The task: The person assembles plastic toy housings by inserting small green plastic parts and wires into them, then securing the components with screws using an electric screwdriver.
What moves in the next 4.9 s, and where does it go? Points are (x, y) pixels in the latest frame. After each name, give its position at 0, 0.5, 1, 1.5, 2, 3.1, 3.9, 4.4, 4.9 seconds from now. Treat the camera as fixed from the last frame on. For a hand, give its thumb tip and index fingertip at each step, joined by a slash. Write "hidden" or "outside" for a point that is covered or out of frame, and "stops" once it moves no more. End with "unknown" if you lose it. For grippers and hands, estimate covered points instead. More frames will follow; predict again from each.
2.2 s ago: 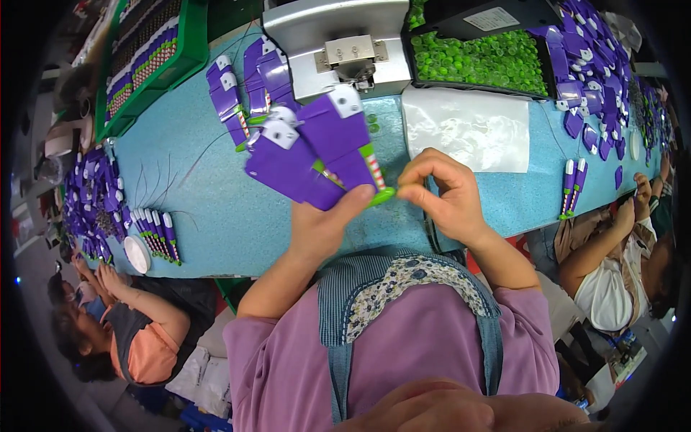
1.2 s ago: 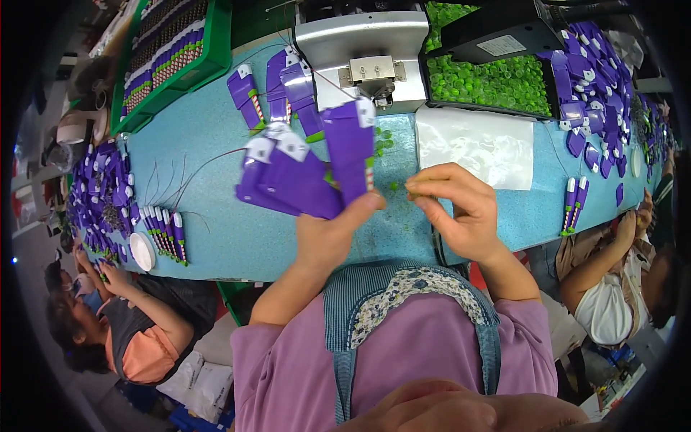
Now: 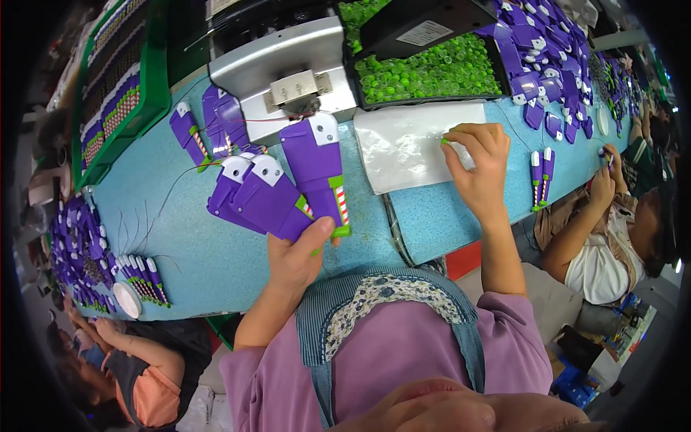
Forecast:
bunch of purple toy housings: (279, 189) (286, 209) (270, 211) (158, 176) (145, 174) (242, 200) (255, 231) (256, 246) (215, 195)
purple toy housing: (188, 133) (188, 133) (188, 133) (188, 133) (176, 141) (300, 167) (306, 171) (314, 177) (229, 185)
small green plastic cap: (445, 141) (381, 210) (359, 232) hidden hidden hidden hidden hidden hidden
small green plastic cap: hidden hidden hidden hidden (352, 169) (438, 149) (380, 210) (369, 214) hidden
left hand: (327, 221)/(318, 192) (352, 216)/(346, 208) (322, 236)/(317, 206) (203, 171)/(197, 178) (193, 163)/(186, 155) (299, 211)/(300, 190) (337, 212)/(329, 209) (342, 217)/(330, 206) (266, 220)/(268, 199)
right hand: (449, 147)/(453, 139) (381, 218)/(381, 204) (362, 239)/(361, 224) (344, 163)/(339, 159) (369, 180)/(356, 173) (440, 158)/(444, 146) (378, 220)/(376, 207) (369, 221)/(370, 210) (364, 197)/(366, 184)

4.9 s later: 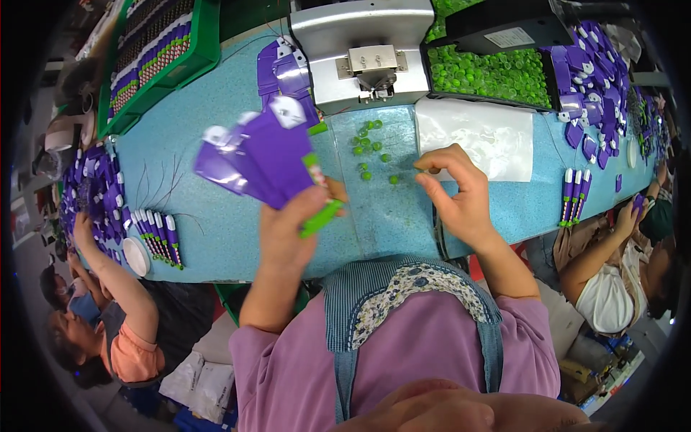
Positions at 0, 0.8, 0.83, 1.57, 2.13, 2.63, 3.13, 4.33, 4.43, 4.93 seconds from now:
bunch of purple toy housings: (262, 160) outside outside hidden hidden hidden hidden hidden hidden hidden
purple toy housing: (296, 86) (296, 86) (296, 86) (271, 99) (360, 161) (378, 150) (380, 169) (243, 84) (248, 86) (327, 157)
purple toy housing: (269, 78) (269, 78) (269, 78) (269, 78) (269, 78) (269, 78) (269, 78) (269, 78) (272, 84) (373, 160)
small green plastic cap: hidden (405, 173) (406, 173) (424, 189) (405, 216) (500, 144) (475, 186) hidden hidden hidden
left hand: (316, 193)/(318, 172) outside outside (278, 120)/(288, 114) (395, 211)/(383, 199) (384, 187)/(397, 175) (418, 210)/(412, 185) (272, 114)/(252, 115) (277, 110)/(258, 111) (396, 199)/(385, 180)
right hand: (416, 186)/(420, 173) (405, 183)/(397, 169) (405, 182)/(400, 168) (412, 201)/(416, 181) (406, 226)/(409, 203) (500, 152)/(506, 143) (471, 194)/(474, 180) (391, 139)/(382, 131) (394, 143)/(387, 135) (412, 208)/(413, 191)

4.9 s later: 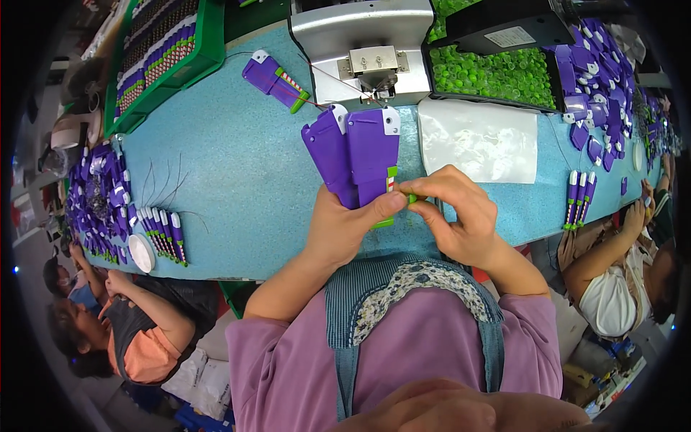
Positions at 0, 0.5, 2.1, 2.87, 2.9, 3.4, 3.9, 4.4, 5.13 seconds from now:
purple toy housing: (329, 153) (308, 153) (228, 102) (291, 161) (301, 163) (328, 158) (334, 154) (310, 171) (232, 148)
purple toy housing: (374, 157) (366, 139) (236, 101) (312, 162) (320, 164) (343, 162) (362, 154) (340, 175) (247, 143)
purple toy housing: (273, 80) (273, 80) (273, 80) (357, 160) (366, 165) (388, 166) (426, 156) (393, 148) (271, 138)
small green plastic cap: (411, 199) (482, 149) hidden hidden hidden hidden hidden hidden hidden
small green plastic cap: hidden hidden hidden (421, 196) (421, 201) (417, 210) (502, 144) (466, 190) hidden
left hand: (397, 195)/(386, 176) (362, 173)/(361, 155) (278, 107)/(272, 117) (372, 199)/(367, 176) (382, 204)/(377, 182) (404, 208)/(401, 182) (396, 193)/(397, 171) (414, 200)/(409, 175) (320, 180)/(317, 145)
right hand: (413, 205)/(413, 187) (482, 161)/(488, 151) (404, 170)/(398, 160) (406, 209)/(413, 183) (403, 216)/(411, 188) (416, 220)/(419, 199) (503, 151)/(508, 142) (463, 199)/(466, 184) (440, 174)/(446, 156)

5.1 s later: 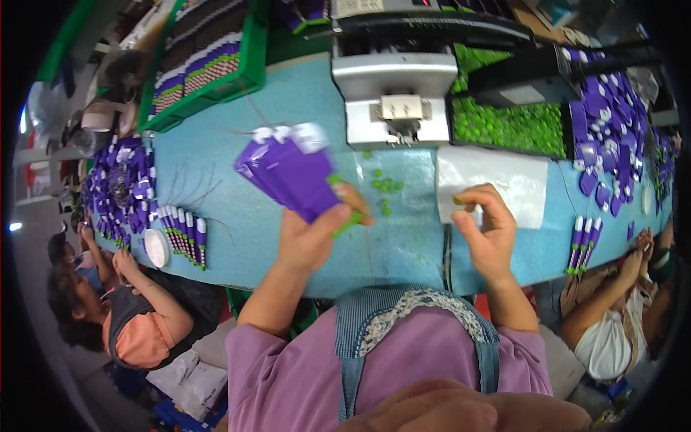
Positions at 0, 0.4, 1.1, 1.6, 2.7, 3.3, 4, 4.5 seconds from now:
purple toy housing: (270, 173) (253, 34) hidden hidden hidden hidden hidden hidden
purple toy housing: (287, 173) (265, 32) hidden hidden hidden hidden hidden hidden
purple toy housing: (310, 173) (280, 36) hidden hidden hidden hidden hidden hidden
bunch of purple housings with wires: (583, 242) (583, 242) (583, 242) (587, 233) (307, 190) (304, 187) (312, 205) (325, 199)
black electric screwdriver: (443, 29) (443, 29) (443, 29) (443, 29) (443, 29) (443, 29) (456, 94) (481, 207)
left hand: (346, 213)/(346, 181) (300, 49)/(297, 50) (284, 58)/(271, 39) (205, 418)/(133, 410) (325, 215)/(308, 192) (316, 201)/(287, 180) (329, 218)/(293, 188) (334, 212)/(310, 195)
right hand: (452, 216)/(459, 201) (452, 197)/(456, 193) (470, 213)/(464, 211) (559, 233)/(604, 233) (327, 223)/(331, 177) (453, 41)/(476, 13) (471, 111)/(508, 32) (456, 236)/(483, 142)

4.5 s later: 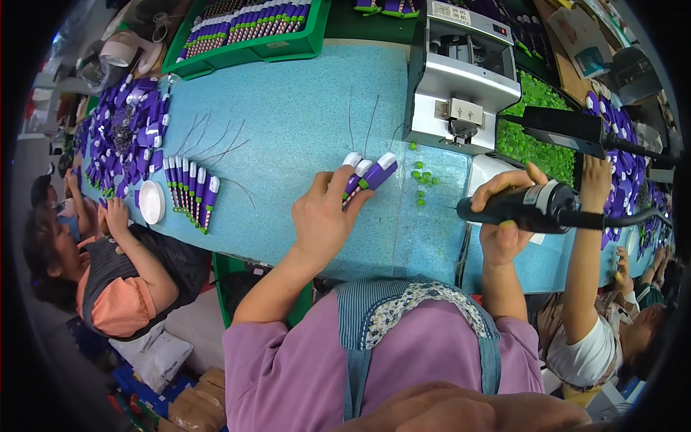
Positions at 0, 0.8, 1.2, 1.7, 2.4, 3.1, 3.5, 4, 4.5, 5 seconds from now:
bunch of purple housings with wires: (365, 178) (373, 177) (367, 192) (403, 200) (418, 210) (424, 211) (421, 212) (429, 208) (421, 210) (411, 192)
black electric screwdriver: (524, 207) (519, 210) (523, 212) (558, 122) (532, 173) (536, 165) (520, 166) (533, 157) (506, 166) (552, 133)
left hand: (367, 194)/(349, 171) (371, 199)/(363, 166) (367, 216)/(346, 188) (416, 214)/(407, 187) (439, 225)/(434, 198) (444, 224)/(437, 196) (444, 227)/(440, 196) (447, 223)/(441, 192) (448, 228)/(445, 196) (433, 212)/(426, 185)
right hand: (506, 226)/(528, 156) (503, 236)/(508, 162) (512, 238)/(515, 167) (612, 221)/(553, 76) (597, 247)/(526, 133) (616, 236)/(536, 116) (594, 229)/(513, 127) (618, 218)/(537, 108) (583, 230)/(494, 126) (623, 201)/(546, 87)

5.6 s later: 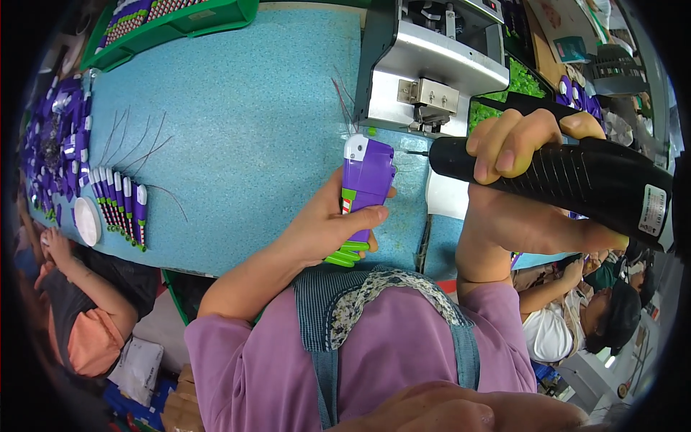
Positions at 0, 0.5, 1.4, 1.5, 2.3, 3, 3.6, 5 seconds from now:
black electric screwdriver: (556, 176) (553, 182) (546, 179) (546, 180) (549, 176) (556, 150) (528, 169) (499, 176)
left hand: (388, 213)/(376, 179) (397, 220)/(386, 182) (396, 211)/(388, 176) (396, 211)/(388, 176) (395, 207)/(386, 174) (396, 201)/(395, 178) (391, 204)/(393, 185) unknown
right hand: (620, 265)/(583, 101) (614, 261)/(561, 118) (609, 248)/(540, 113) (606, 247)/(538, 113) (605, 256)/(542, 110) (616, 230)/(557, 86) (588, 231)/(505, 115) (510, 217)/(472, 136)

